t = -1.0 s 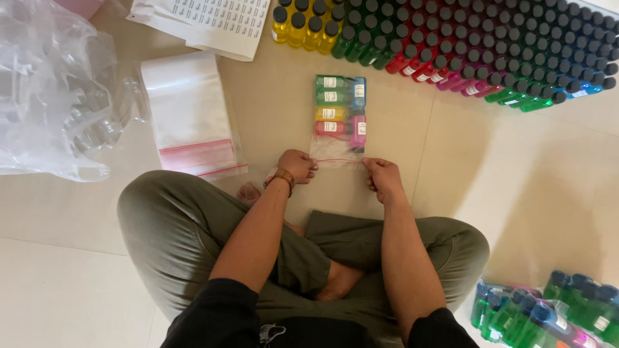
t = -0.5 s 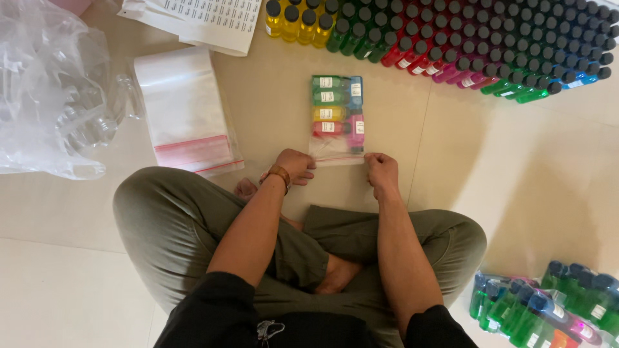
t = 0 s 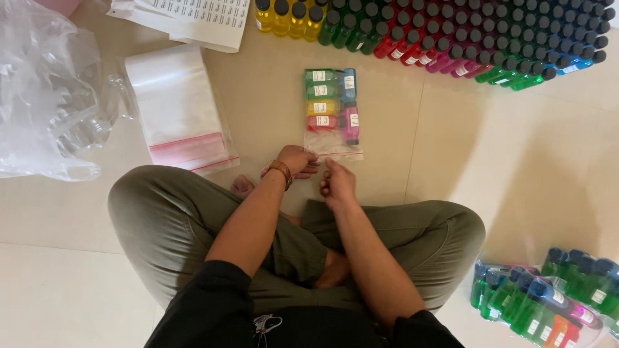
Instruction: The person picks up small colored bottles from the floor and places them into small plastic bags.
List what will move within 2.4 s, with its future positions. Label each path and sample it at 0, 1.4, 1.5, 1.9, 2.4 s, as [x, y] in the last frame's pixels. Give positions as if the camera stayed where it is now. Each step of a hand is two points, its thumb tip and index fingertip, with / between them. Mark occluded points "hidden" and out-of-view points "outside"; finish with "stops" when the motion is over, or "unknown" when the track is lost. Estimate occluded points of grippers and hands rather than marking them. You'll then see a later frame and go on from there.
left hand: [319, 156]/[313, 155] [311, 157]/[310, 160] [308, 156]/[309, 161] [308, 159]/[308, 162] [301, 151]/[300, 159]
right hand: [327, 159]/[327, 166] [338, 155]/[342, 161] [340, 154]/[344, 161] [354, 154]/[357, 158] [362, 154]/[356, 158]

